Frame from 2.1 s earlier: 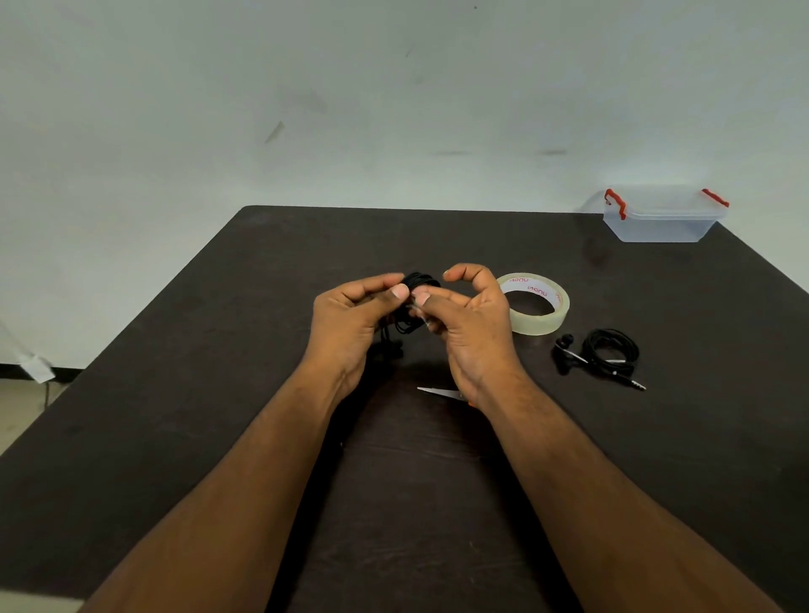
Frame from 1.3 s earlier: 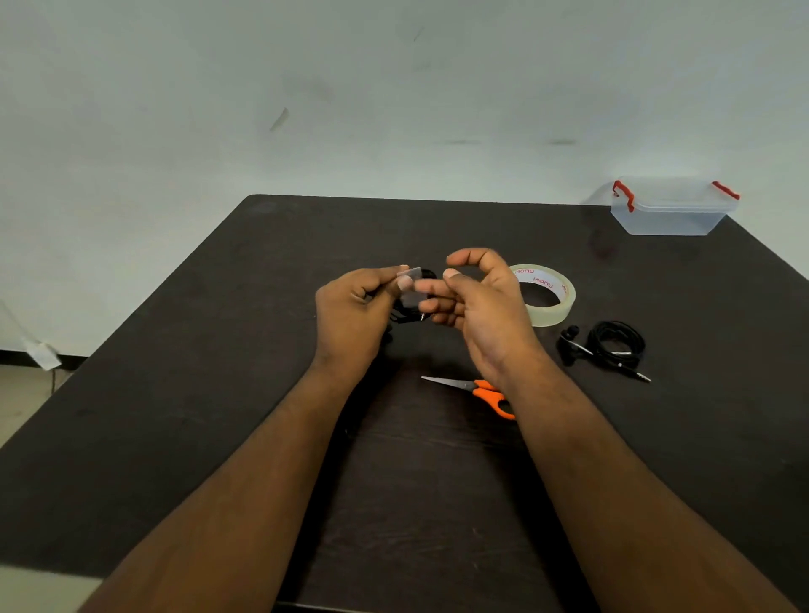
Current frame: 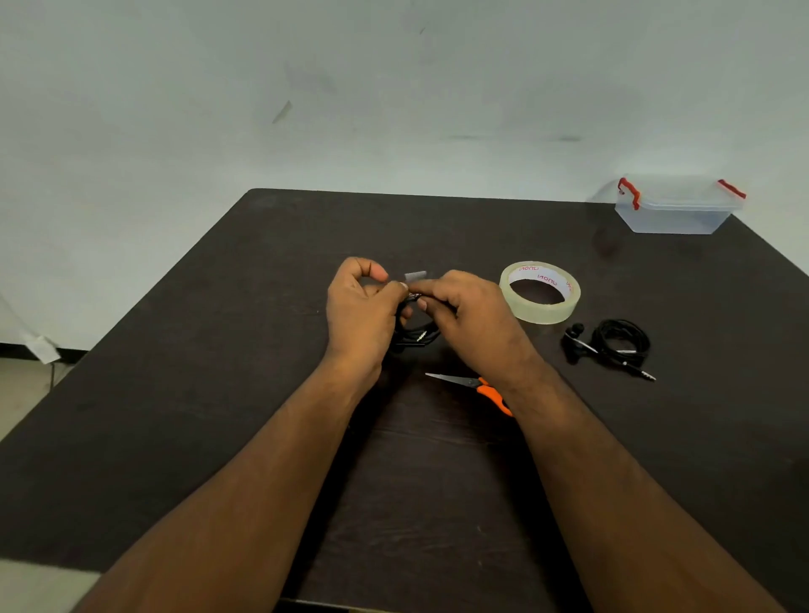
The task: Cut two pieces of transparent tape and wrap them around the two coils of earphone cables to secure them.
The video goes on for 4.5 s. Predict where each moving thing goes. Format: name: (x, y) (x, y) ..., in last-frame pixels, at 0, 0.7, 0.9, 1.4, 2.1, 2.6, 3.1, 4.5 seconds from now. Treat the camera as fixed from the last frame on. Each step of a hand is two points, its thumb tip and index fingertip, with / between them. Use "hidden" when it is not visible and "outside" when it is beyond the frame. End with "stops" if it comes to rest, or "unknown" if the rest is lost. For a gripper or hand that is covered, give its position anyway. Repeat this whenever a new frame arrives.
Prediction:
coiled black earphones: (415, 322) (426, 316) (426, 314) (426, 320) (430, 311) (429, 317) (421, 323) (428, 322)
piece of transparent tape: (415, 278) (428, 271) (426, 274) (422, 287) (430, 285) (431, 304) (424, 310) (446, 287)
left hand: (400, 287)/(384, 275) (417, 287)/(428, 275) (417, 281)/(423, 277) (415, 293)/(425, 312) (427, 278)/(430, 289) (424, 292)/(434, 297) (415, 293)/(422, 296) (411, 293)/(448, 274)
right hand: (422, 298)/(403, 287) (432, 294)/(415, 268) (431, 295)/(412, 268) (434, 305)/(416, 284) (439, 300)/(434, 294) (433, 306)/(441, 269) (421, 293)/(422, 288) (449, 274)/(466, 266)

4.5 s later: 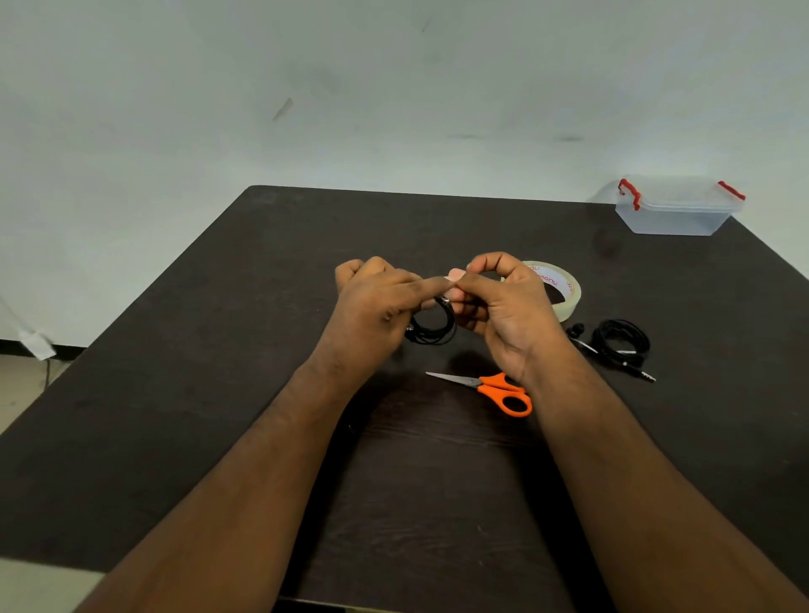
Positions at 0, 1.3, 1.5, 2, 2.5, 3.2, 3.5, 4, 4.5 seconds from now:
coiled black earphones: (430, 321) (414, 301) (409, 311) (395, 331) (420, 315) (426, 312) (429, 314) (415, 283) (422, 312)
piece of transparent tape: (447, 287) (418, 294) (414, 296) (400, 292) (420, 291) (427, 299) (426, 306) (411, 300) (423, 321)
left hand: (412, 292)/(450, 273) (411, 285)/(432, 286) (410, 278)/(426, 281) (402, 284)/(393, 315) (418, 295)/(434, 290) (414, 292)/(431, 289) (415, 292)/(428, 284) (404, 298)/(414, 288) (397, 308)/(426, 286)
right hand: (450, 273)/(468, 266) (432, 297)/(434, 264) (421, 292)/(421, 282) (406, 300)/(405, 308) (429, 292)/(431, 287) (433, 310)/(440, 305) (433, 313)/(442, 309) (424, 300)/(414, 295) (454, 291)/(441, 283)

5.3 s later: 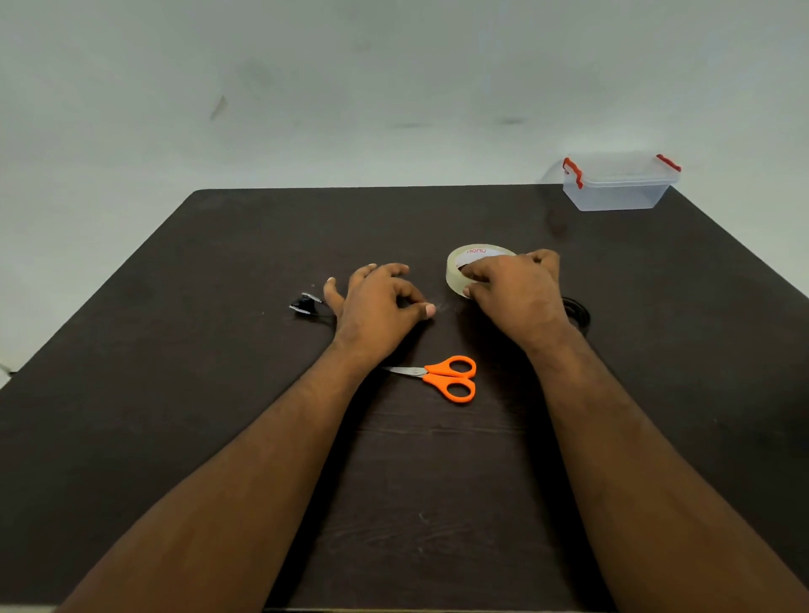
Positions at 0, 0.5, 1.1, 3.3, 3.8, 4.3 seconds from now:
piece of transparent tape: hidden hidden hidden (404, 303) (395, 267) (403, 263)
roll of transparent tape: (479, 270) (463, 266) stops
orange-handled scissors: (429, 374) (429, 374) (428, 374) hidden (435, 310) (430, 366)
left hand: (433, 305)/(426, 306) (401, 288)/(393, 292) (395, 292)/(388, 294) (392, 292)/(388, 291) (381, 266)/(379, 278) (397, 270)/(392, 273)
right hand: (474, 277)/(463, 263) (469, 274)/(463, 256) (450, 390)/(460, 379) unknown

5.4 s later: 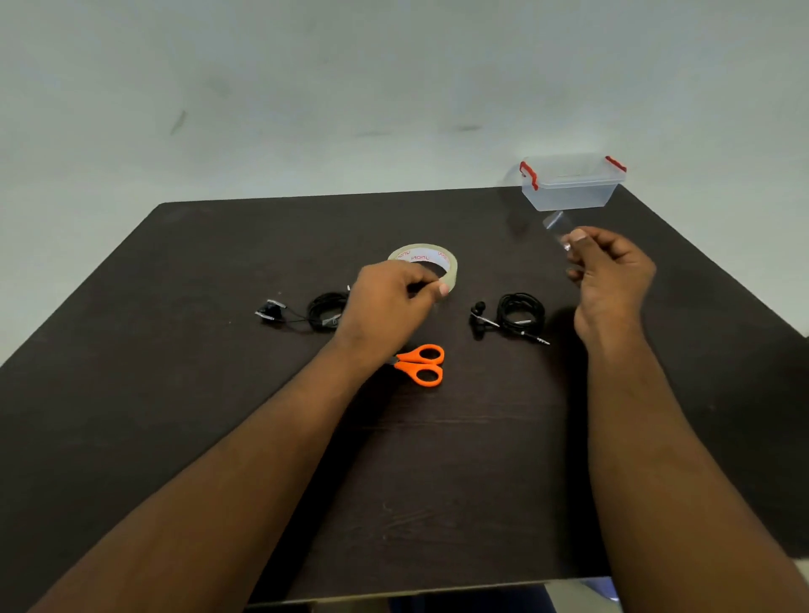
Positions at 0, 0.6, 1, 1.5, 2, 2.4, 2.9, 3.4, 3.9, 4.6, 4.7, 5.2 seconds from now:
coiled black earphones: (520, 315) (532, 316) (528, 317) (492, 336) (490, 324) (429, 283) (388, 277) (398, 270) (410, 268) (403, 281) (403, 282) (396, 292)
piece of transparent tape: (557, 227) (545, 235) (541, 236) (532, 240) (522, 244) (466, 247) (424, 267) (404, 285) (423, 283) (414, 280) (413, 275) (395, 253)
left hand: (443, 283)/(442, 290) (518, 330)/(527, 305) (511, 335)/(517, 323) (503, 320)/(478, 330) (490, 332)/(483, 329) (414, 268)/(418, 285) (374, 256)/(382, 275) (381, 259)/(386, 262) (397, 264)/(404, 249) (389, 273)/(398, 250) (381, 280)/(402, 250) (383, 263)/(396, 257)
right hand: (572, 234)/(577, 230) (552, 239)/(555, 235) (547, 240)/(553, 235) (538, 241)/(541, 238) (527, 244)/(531, 239) (475, 248)/(476, 245) (430, 268)/(436, 266) (410, 283)/(416, 282) (418, 271)/(418, 266) (410, 273)/(416, 272) (416, 268)/(418, 266) (440, 238)/(405, 249)

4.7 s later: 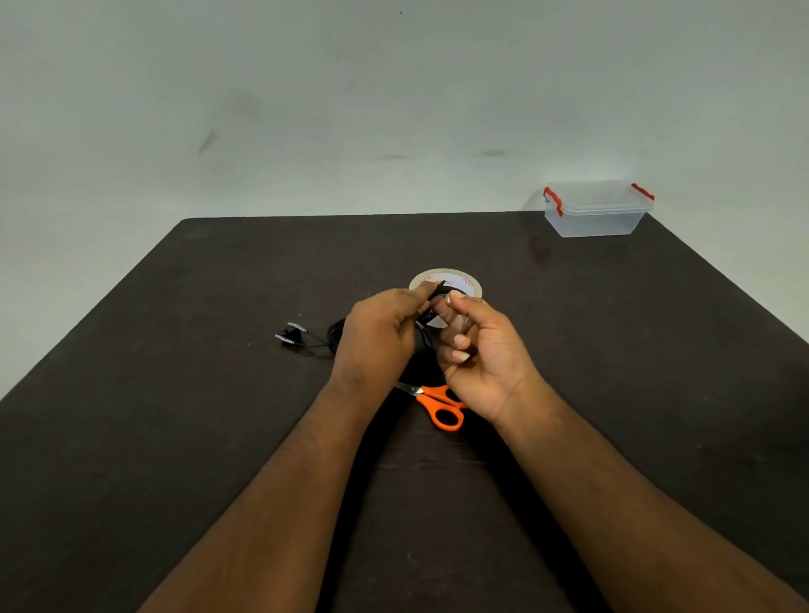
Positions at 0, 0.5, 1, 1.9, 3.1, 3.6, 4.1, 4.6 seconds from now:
coiled black earphones: (432, 313) (426, 324) (434, 324) (435, 322) (428, 337) (436, 342) (443, 331) (432, 327)
piece of transparent tape: (441, 305) (423, 281) (435, 295) (437, 298) (429, 318) (444, 309) (449, 309) (438, 305)
left hand: (407, 308)/(430, 277) (410, 291)/(424, 285) (428, 298)/(442, 304) (425, 297)/(428, 298) (419, 306)/(426, 324) (440, 325)/(446, 280) (429, 315)/(450, 287) (416, 311)/(426, 301)
right hand: (445, 298)/(447, 296) (471, 268)/(434, 277) (447, 304)/(457, 277) (445, 299)/(434, 288) (437, 316)/(441, 308) (437, 317)/(441, 322) (448, 303)/(470, 287) (431, 320)/(454, 289)

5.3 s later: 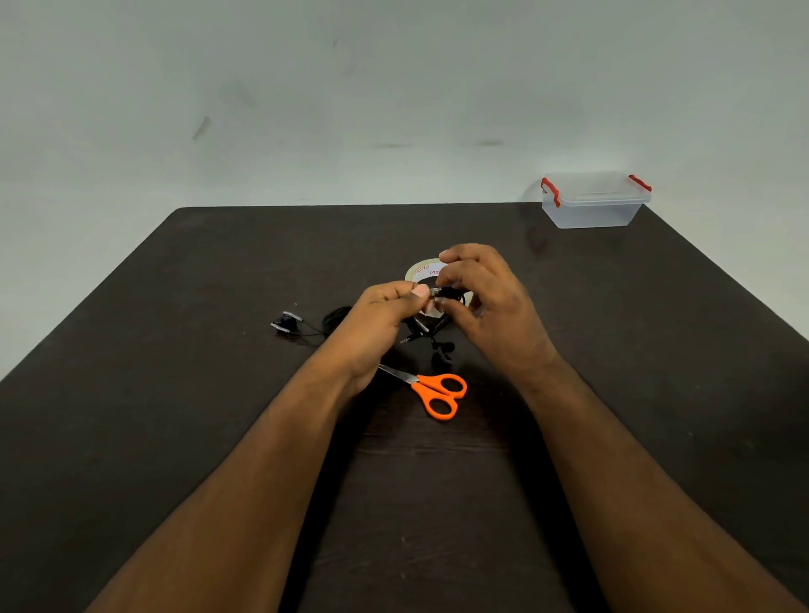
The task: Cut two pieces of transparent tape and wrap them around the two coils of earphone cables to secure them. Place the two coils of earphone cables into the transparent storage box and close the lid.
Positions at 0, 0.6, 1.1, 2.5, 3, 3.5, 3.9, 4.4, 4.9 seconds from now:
coiled black earphones: (434, 312) (429, 329) (431, 327) (437, 348) stops
piece of transparent tape: (432, 293) (428, 308) (439, 308) (438, 361) (438, 361) (438, 361) hidden hidden hidden
transparent storage box with red latches: (594, 200) (594, 200) (594, 200) (594, 200) (594, 200) (596, 199) (599, 216) (338, 493) (336, 495)
left hand: (428, 288)/(433, 314) (424, 299)/(439, 303) (437, 315)/(444, 270) (440, 295)/(439, 271) (535, 303)/(539, 231) (529, 296)/(532, 226) (537, 290)/(511, 243) (242, 461)/(269, 477) (218, 459)/(210, 407)
right hand: (441, 299)/(441, 280) (434, 304)/(436, 301) (442, 309)/(451, 304) (473, 309)/(479, 301) (583, 248)/(574, 212) (582, 212)/(567, 175) (576, 230)/(548, 186) (286, 545)/(258, 449) (377, 574)/(367, 440)

